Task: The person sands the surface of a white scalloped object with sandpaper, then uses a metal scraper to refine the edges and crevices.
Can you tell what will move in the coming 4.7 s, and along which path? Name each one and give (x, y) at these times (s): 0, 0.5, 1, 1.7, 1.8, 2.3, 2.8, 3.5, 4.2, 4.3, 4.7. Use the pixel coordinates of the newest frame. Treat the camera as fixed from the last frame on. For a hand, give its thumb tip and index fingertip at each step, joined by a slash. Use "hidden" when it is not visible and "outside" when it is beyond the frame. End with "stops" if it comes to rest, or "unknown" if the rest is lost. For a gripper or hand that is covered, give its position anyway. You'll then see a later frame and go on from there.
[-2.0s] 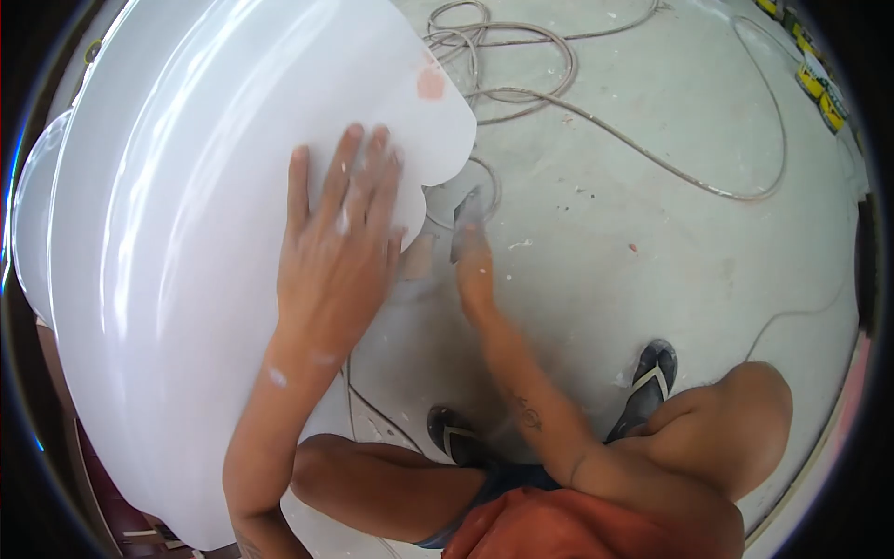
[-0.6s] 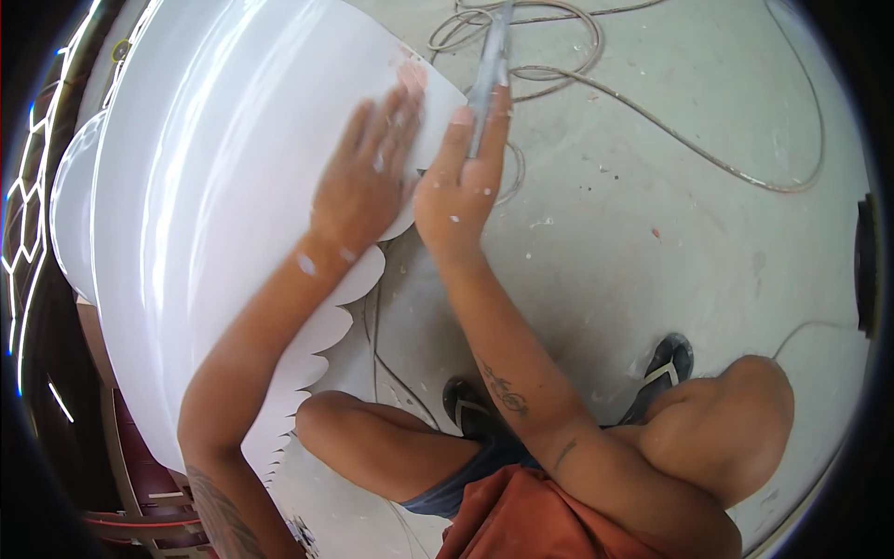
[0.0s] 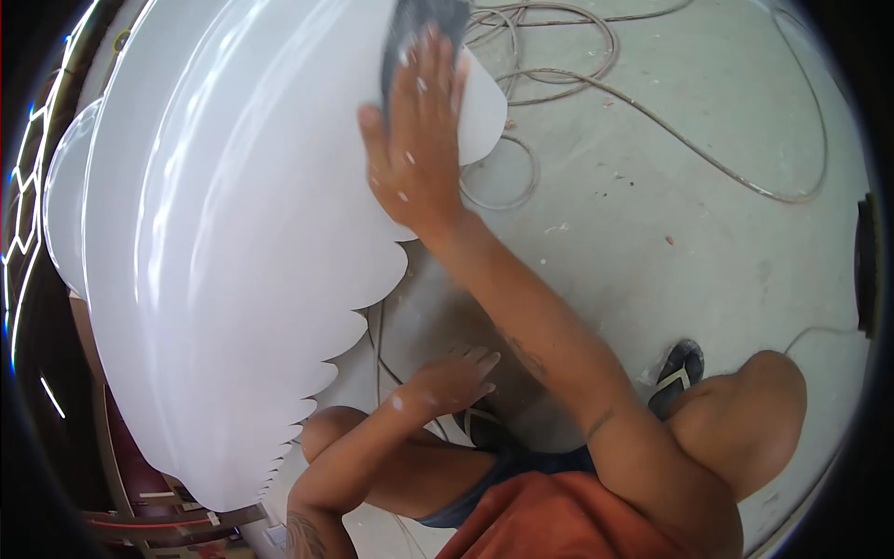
folded gray sandpaper: (423, 39) (421, 93) (450, 112) (491, 81) (472, 42) (428, 14) hidden hidden outside outside (518, 136)
right hand: (366, 112)/(412, 53) (362, 159)/(406, 96) (389, 169)/(434, 116) (447, 126)/(482, 81) (425, 100)/(460, 52) (413, 25)/(430, 6) outside outside (333, 83)/(358, 22) (281, 78)/(296, 14) (512, 149)/(528, 122)

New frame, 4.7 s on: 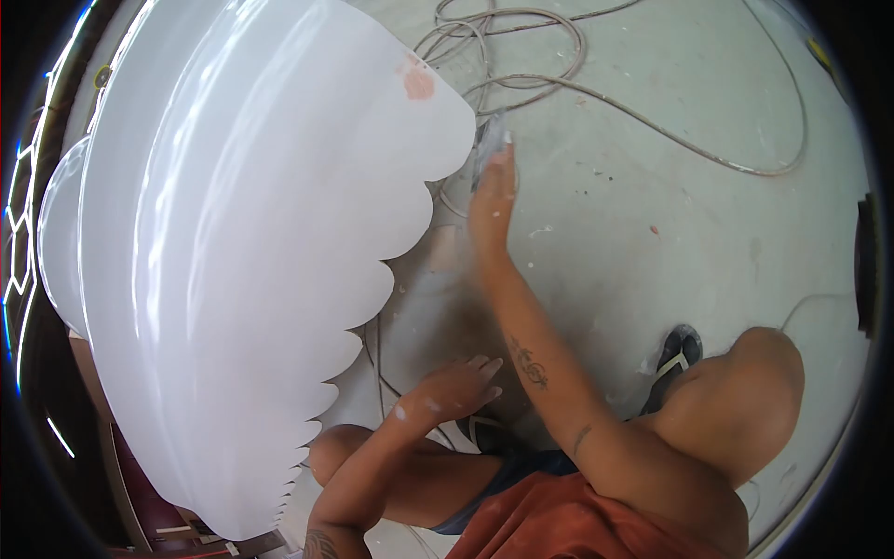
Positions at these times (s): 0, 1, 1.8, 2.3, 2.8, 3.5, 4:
folded gray sandpaper: (489, 145) (470, 100) (464, 78) (465, 84) (458, 84) (507, 69) (469, 112)
right hand: (484, 158)/(498, 130) (475, 132)/(477, 118) (490, 106)/(472, 104) (480, 112)/(467, 99) (472, 112)/(461, 100) (519, 82)/(517, 70) (487, 148)/(473, 133)

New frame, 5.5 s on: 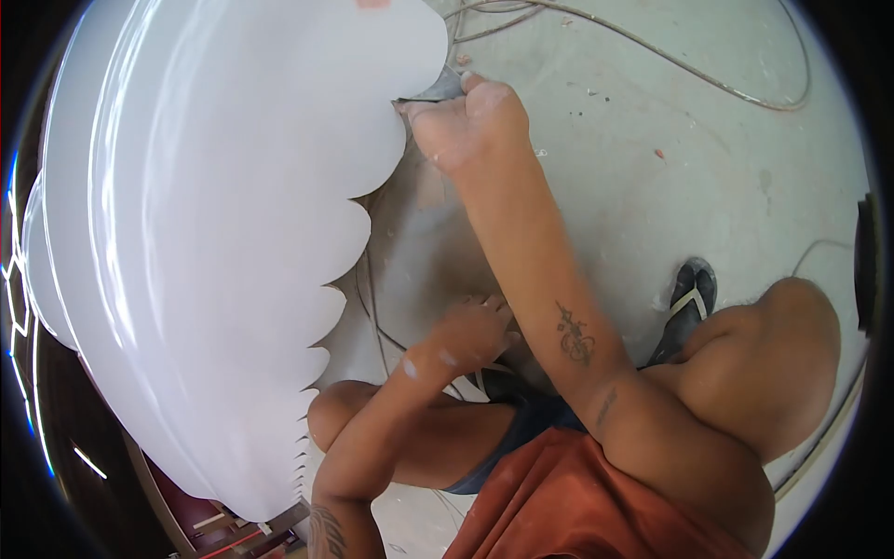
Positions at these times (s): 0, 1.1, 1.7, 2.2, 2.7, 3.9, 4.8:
folded gray sandpaper: (437, 88) (437, 90) (437, 98) (436, 96) (456, 81) (438, 92) (434, 92)
left hand: (514, 336)/(509, 312) (517, 337)/(514, 309) (516, 330)/(510, 310) (515, 328)/(512, 301) (515, 329)/(511, 301) (517, 325)/(514, 301) (506, 324)/(502, 295)
right hand: (467, 80)/(428, 66) (459, 87)/(421, 76) (457, 91)/(423, 78) (456, 93)/(421, 84) (474, 76)/(445, 69) (459, 76)/(428, 67) (452, 70)/(416, 69)

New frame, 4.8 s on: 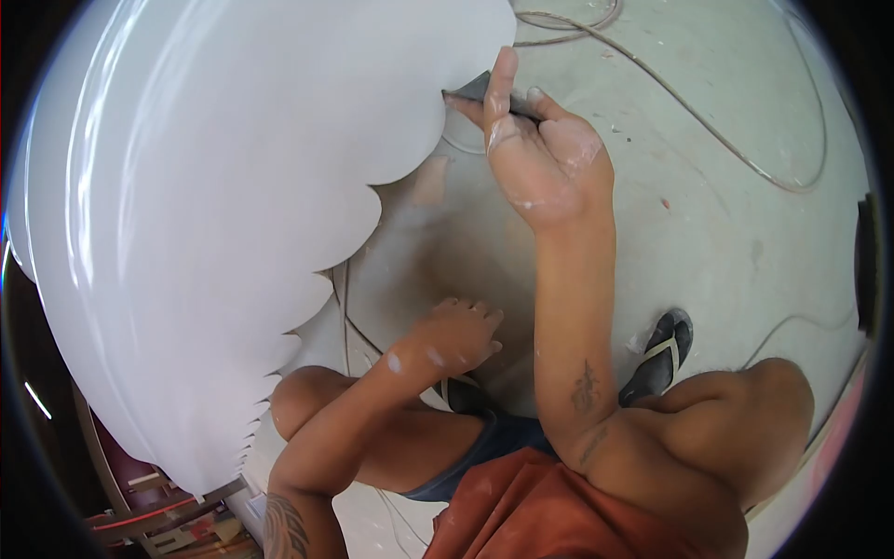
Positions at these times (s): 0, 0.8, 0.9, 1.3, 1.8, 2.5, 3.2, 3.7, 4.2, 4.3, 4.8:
folded gray sandpaper: (485, 92) (478, 85) (481, 86) (475, 84) (493, 101) (494, 93) (503, 85) (497, 86) (503, 90) (495, 88) (491, 92)
right hand: (513, 75)/(471, 62) (513, 84)/(481, 83) (519, 83)/(485, 81) (532, 72)/(484, 64) (525, 99)/(496, 87) (527, 72)/(488, 55) (529, 58)/(492, 41) (525, 64)/(490, 48) stops

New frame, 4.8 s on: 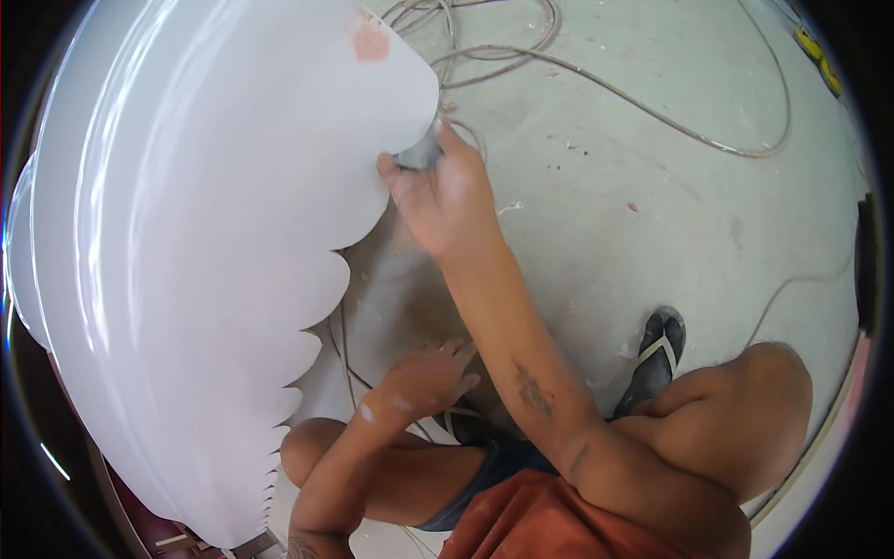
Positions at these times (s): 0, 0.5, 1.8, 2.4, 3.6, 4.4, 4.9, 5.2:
folded gray sandpaper: (420, 148) (433, 134) (445, 105) (446, 101) (441, 107) (440, 106) (447, 100) (451, 98)
left hand: (473, 379)/(470, 348) (478, 378)/(476, 348) (483, 384)/(483, 354) (478, 385)/(478, 358) (530, 452)/(546, 439) (557, 445)/(540, 450) (555, 448)/(539, 447) (541, 449)/(537, 444)
right hand: (443, 119)/(412, 109) (452, 99)/(415, 95) (455, 74)/(420, 88) (444, 88)/(427, 86) (436, 111)/(435, 75) (444, 101)/(428, 75) (441, 104)/(429, 77) (446, 101)/(436, 69)

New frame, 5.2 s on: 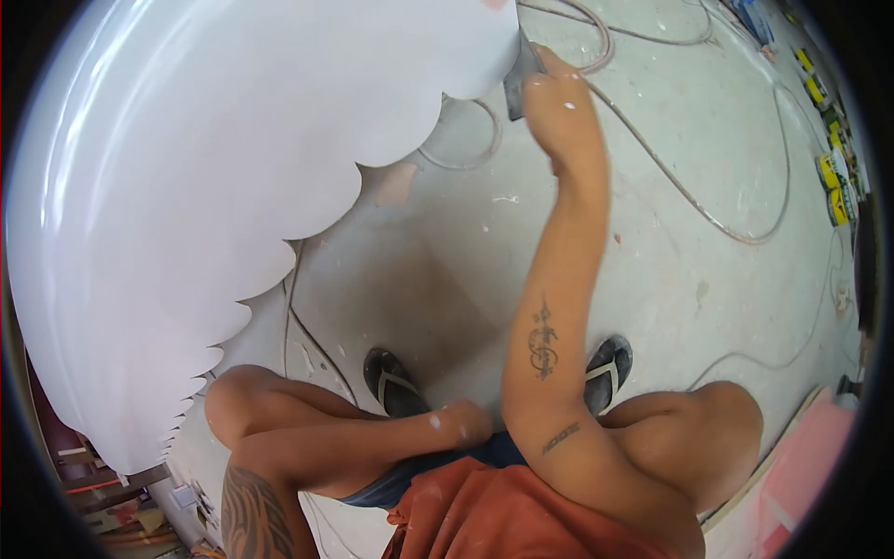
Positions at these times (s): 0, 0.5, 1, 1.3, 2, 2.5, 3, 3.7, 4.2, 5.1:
folded gray sandpaper: (521, 75) (502, 94) (474, 99) (473, 98) (627, 82) (733, 126) (735, 137) (581, 103) (432, 167) (443, 129)
left hand: (476, 438)/(470, 433) (456, 398)/(460, 382) (447, 405)/(449, 394) (442, 391)/(445, 377) (502, 290)/(508, 274) (469, 120)/(478, 89) (507, 114)/(500, 73) (380, 179)/(392, 130) (403, 338)/(403, 341) (429, 387)/(435, 379)
right hand: (519, 75)/(516, 46) (502, 102)/(490, 69) (483, 108)/(468, 74) (483, 102)/(466, 68) (651, 93)/(640, 47) (760, 139)/(756, 98) (762, 142)/(756, 111) (612, 106)/(596, 95) (436, 160)/(428, 152) (441, 132)/(434, 134)

